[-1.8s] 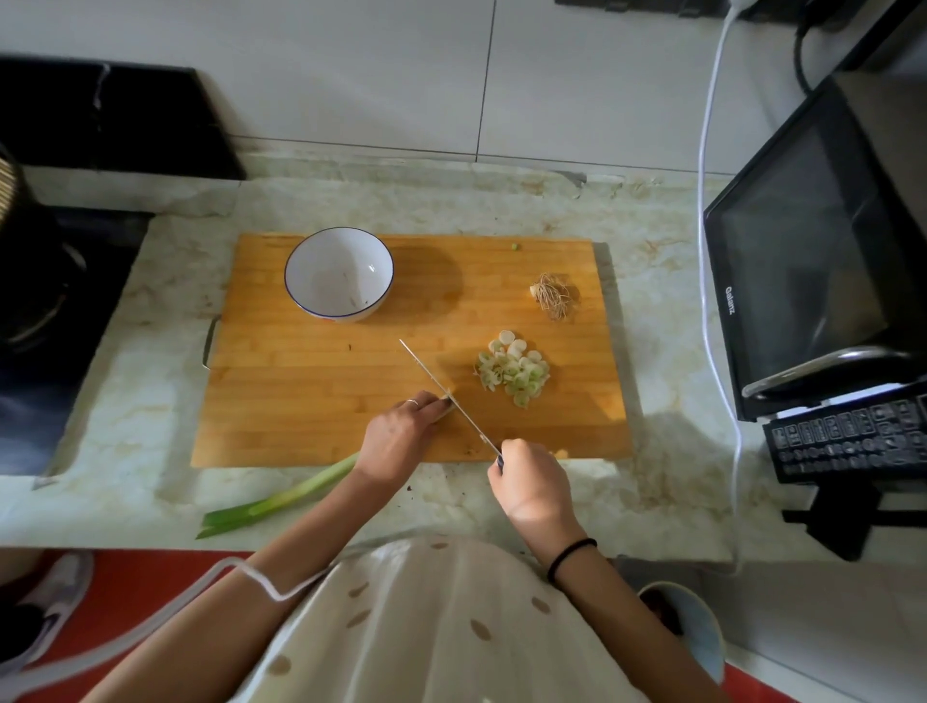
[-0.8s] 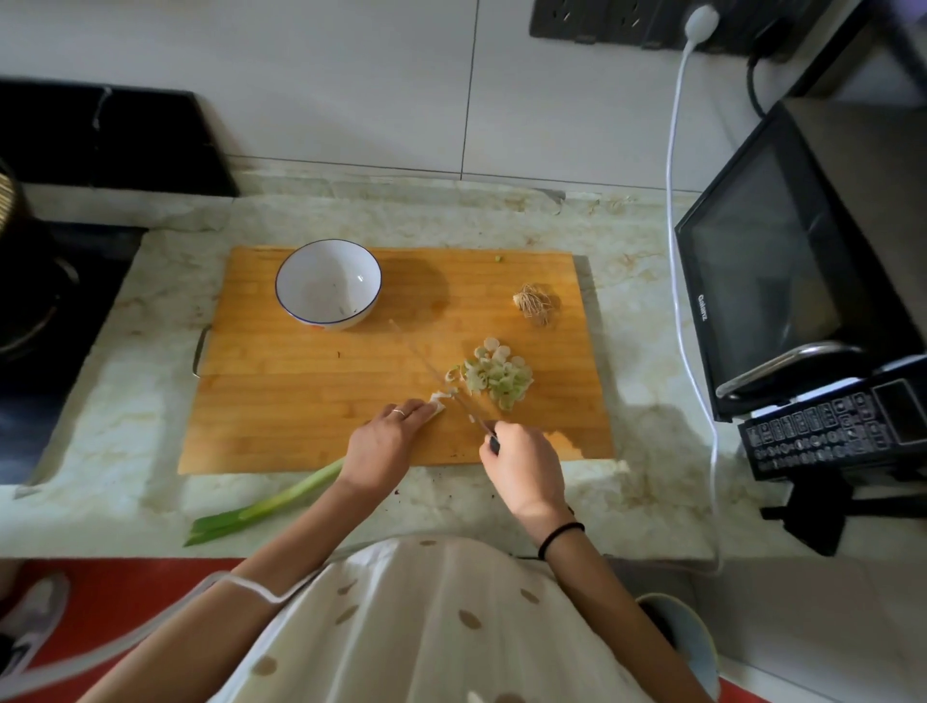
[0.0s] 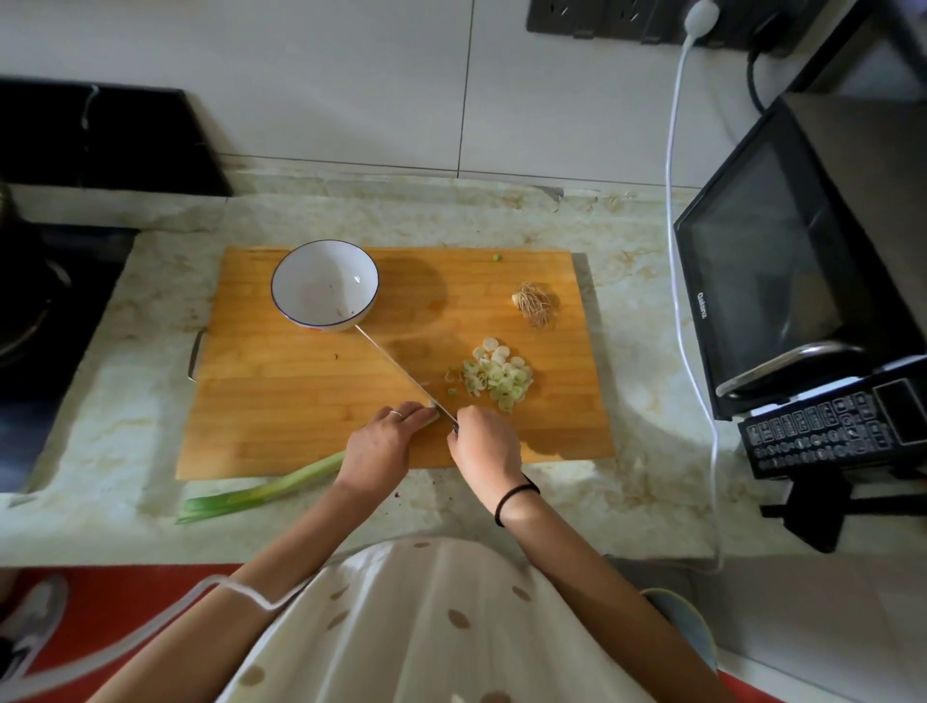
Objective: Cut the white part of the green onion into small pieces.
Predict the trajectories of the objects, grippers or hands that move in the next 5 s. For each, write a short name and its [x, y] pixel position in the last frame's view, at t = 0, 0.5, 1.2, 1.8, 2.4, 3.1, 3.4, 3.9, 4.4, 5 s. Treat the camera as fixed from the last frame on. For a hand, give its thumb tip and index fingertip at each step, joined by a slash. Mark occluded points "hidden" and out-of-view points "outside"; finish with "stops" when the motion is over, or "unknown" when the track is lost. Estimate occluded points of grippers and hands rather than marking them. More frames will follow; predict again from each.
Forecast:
kitchen knife with black handle: [414, 381] [461, 368] [435, 405] [429, 389] [460, 370] [432, 405] [430, 405] [427, 384] [446, 385] [425, 410]
right hand: [459, 425]/[459, 437] [497, 425]/[500, 443] [484, 450]/[487, 462] [475, 437]/[474, 450] [496, 422]/[496, 437] [478, 449]/[482, 462] [477, 449]/[478, 461] [466, 429]/[466, 445] [482, 435]/[489, 455] [473, 455]/[474, 467]

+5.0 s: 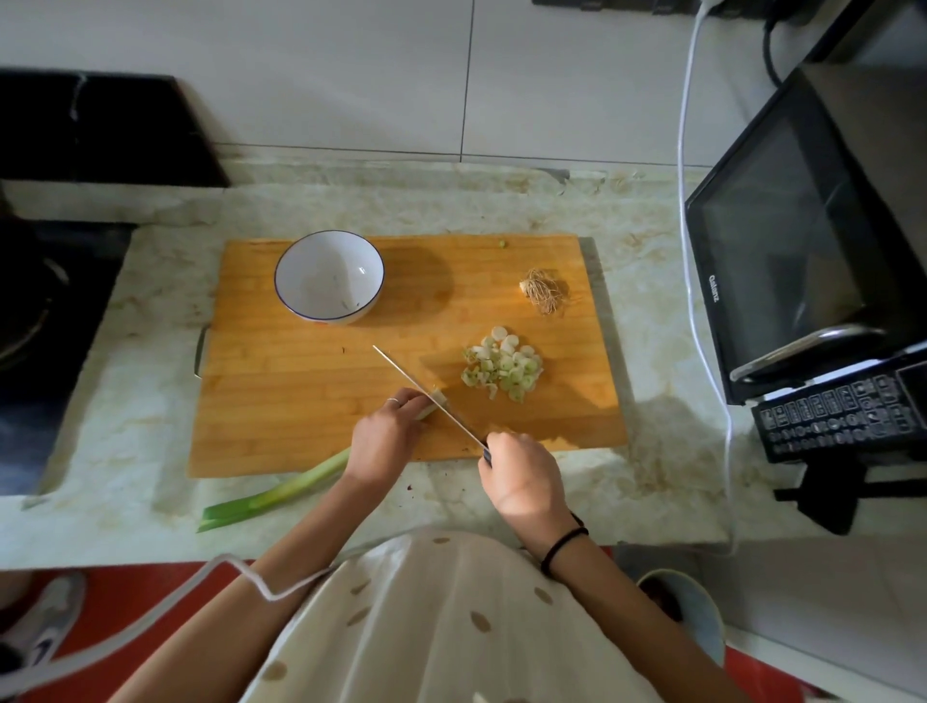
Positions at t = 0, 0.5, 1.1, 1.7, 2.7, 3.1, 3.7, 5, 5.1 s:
kitchen knife with black handle: [436, 403] [436, 398] [470, 363] [435, 407] [432, 389] [487, 371] [444, 402] [480, 371] [463, 383]
right hand: [486, 447]/[488, 459] [482, 448]/[477, 454] [503, 421]/[510, 443] [479, 452]/[483, 466] [469, 439]/[476, 453] [511, 429]/[517, 448] [492, 452]/[502, 469] [511, 425]/[517, 446] [501, 434]/[510, 456]

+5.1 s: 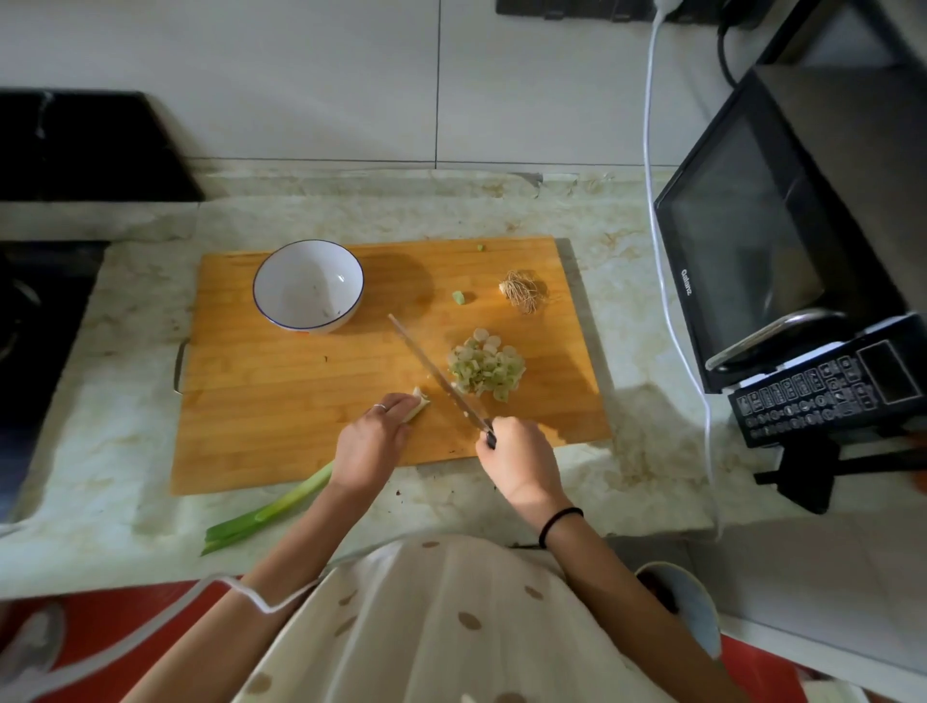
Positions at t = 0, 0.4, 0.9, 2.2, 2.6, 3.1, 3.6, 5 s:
kitchen knife with black handle: [446, 384] [420, 407] [414, 404] [420, 406] [420, 405] [411, 397] [470, 357] [423, 411]
right hand: [486, 433]/[496, 454] [471, 450]/[480, 465] [474, 455]/[463, 464] [473, 447]/[481, 463] [476, 452]/[486, 468] [462, 440]/[459, 448] [501, 410]/[509, 430] [475, 457]/[481, 467]

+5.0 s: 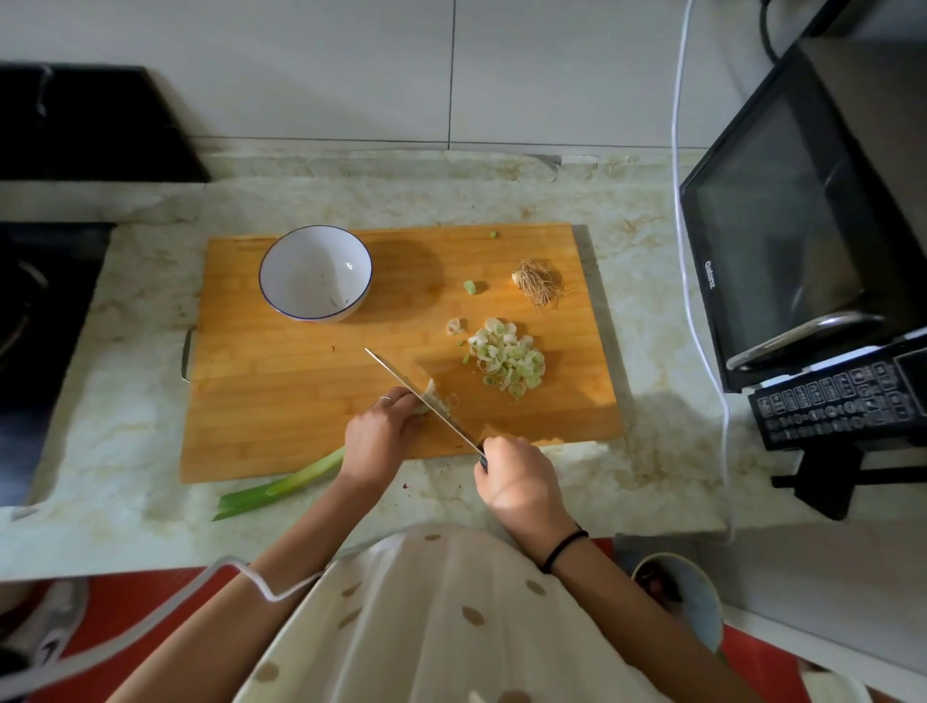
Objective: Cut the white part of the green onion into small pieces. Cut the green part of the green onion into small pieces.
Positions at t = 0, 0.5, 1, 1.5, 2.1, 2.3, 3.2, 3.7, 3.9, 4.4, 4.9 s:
kitchen knife with black handle: [432, 407] [429, 391] [487, 349] [476, 364] [506, 394] [502, 389] [448, 394] [438, 399] [438, 398] [435, 388] [437, 380]
left hand: [415, 418]/[426, 405] [407, 425]/[419, 405] [415, 421]/[420, 397] [405, 413]/[417, 386] [495, 370]/[500, 368] [489, 350]/[496, 319] [389, 427]/[421, 393] [387, 423]/[423, 385] [387, 422]/[423, 386] [379, 417]/[424, 381] [372, 409]/[420, 373]
right hand: [483, 455]/[489, 466] [469, 441]/[471, 452] [515, 405]/[532, 426] [518, 414]/[528, 428] [534, 427]/[532, 382] [531, 424]/[531, 380] [490, 441]/[504, 451] [488, 446]/[490, 445] [486, 444]/[493, 448] [482, 439]/[490, 447] [479, 429]/[486, 441]

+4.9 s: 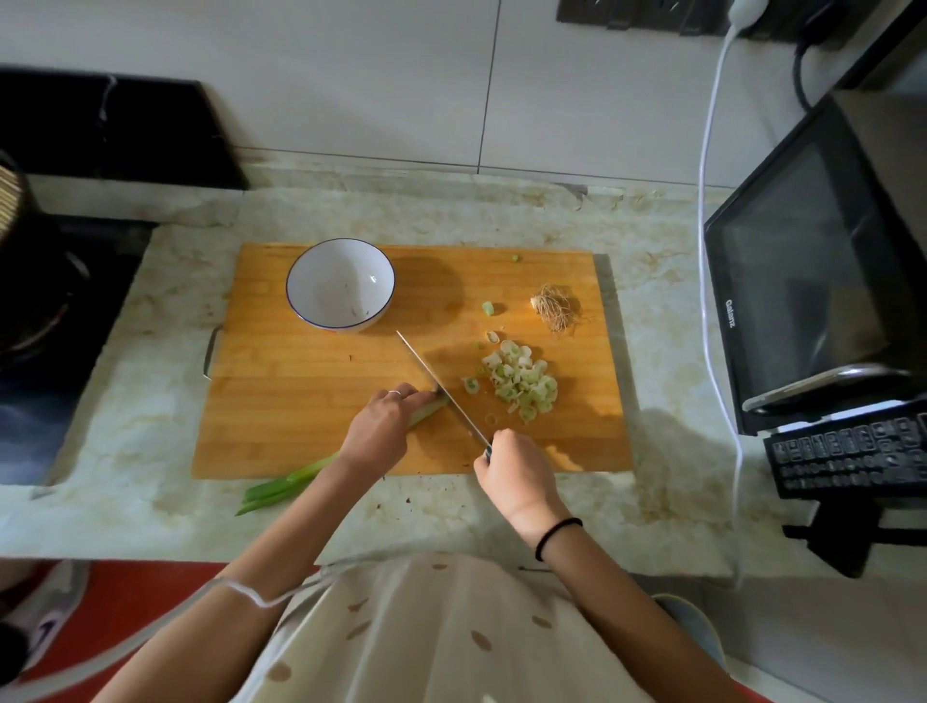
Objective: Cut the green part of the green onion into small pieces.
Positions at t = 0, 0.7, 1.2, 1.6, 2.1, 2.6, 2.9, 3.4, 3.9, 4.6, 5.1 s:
kitchen knife with black handle: [449, 397] [446, 400] [481, 382] [444, 409] [436, 416] [439, 402] [434, 390] [465, 389] [437, 409] [431, 405] [427, 391]
left hand: [383, 421]/[433, 389] [385, 425]/[435, 391] [392, 430]/[434, 398] [394, 431]/[432, 402] [391, 433]/[428, 408] [385, 420]/[430, 394] [393, 416]/[432, 392] [388, 424]/[431, 396] [389, 438]/[425, 410] [392, 430]/[423, 412] [397, 425]/[426, 405]
right hand: [487, 450]/[493, 462] [481, 451]/[484, 463] [507, 439]/[519, 457] [488, 459]/[499, 481] [478, 461]/[478, 463] [472, 458]/[475, 467] [467, 443]/[471, 454] [486, 449]/[492, 463] [477, 462]/[486, 477] [470, 457]/[469, 462] [463, 442]/[464, 450]

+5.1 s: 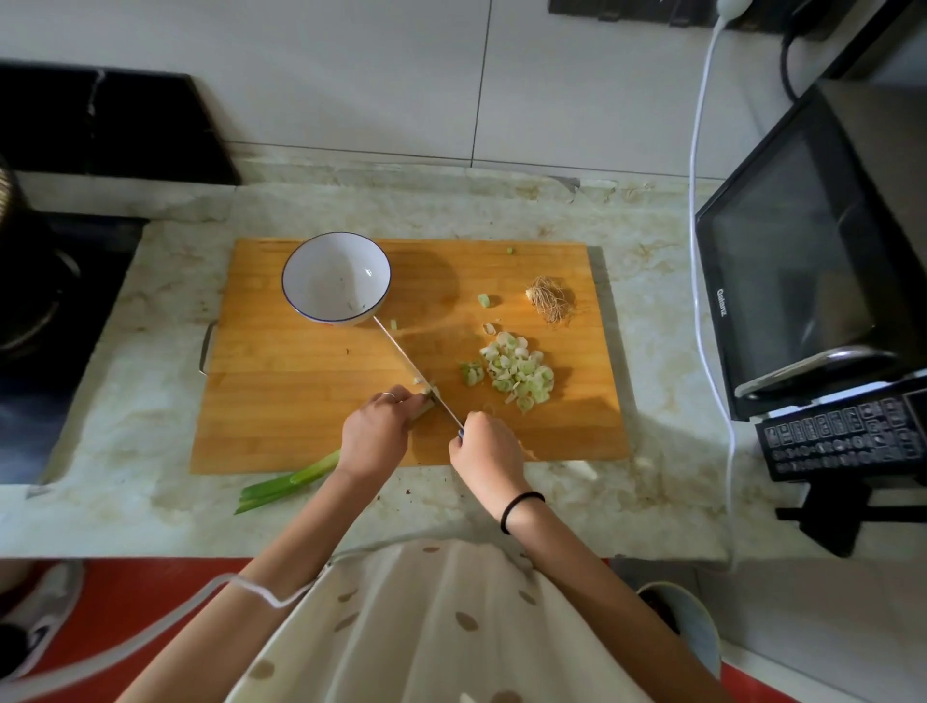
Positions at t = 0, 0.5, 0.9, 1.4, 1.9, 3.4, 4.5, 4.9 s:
kitchen knife with black handle: [426, 383] [465, 371] [434, 410] [435, 412] [421, 401] [423, 411] [450, 417] [426, 424]
left hand: [396, 417]/[424, 397] [400, 420]/[422, 401] [397, 423]/[419, 401] [396, 422]/[418, 403] [396, 425]/[417, 408] [398, 428]/[414, 415] [386, 439]/[408, 409] [384, 444]/[414, 414]
right hand: [462, 433]/[463, 440] [497, 434]/[506, 452] [480, 461]/[487, 473] [480, 465]/[488, 481] [460, 449]/[460, 455] [466, 459]/[467, 472] [488, 459]/[501, 481] [478, 469]/[484, 483]

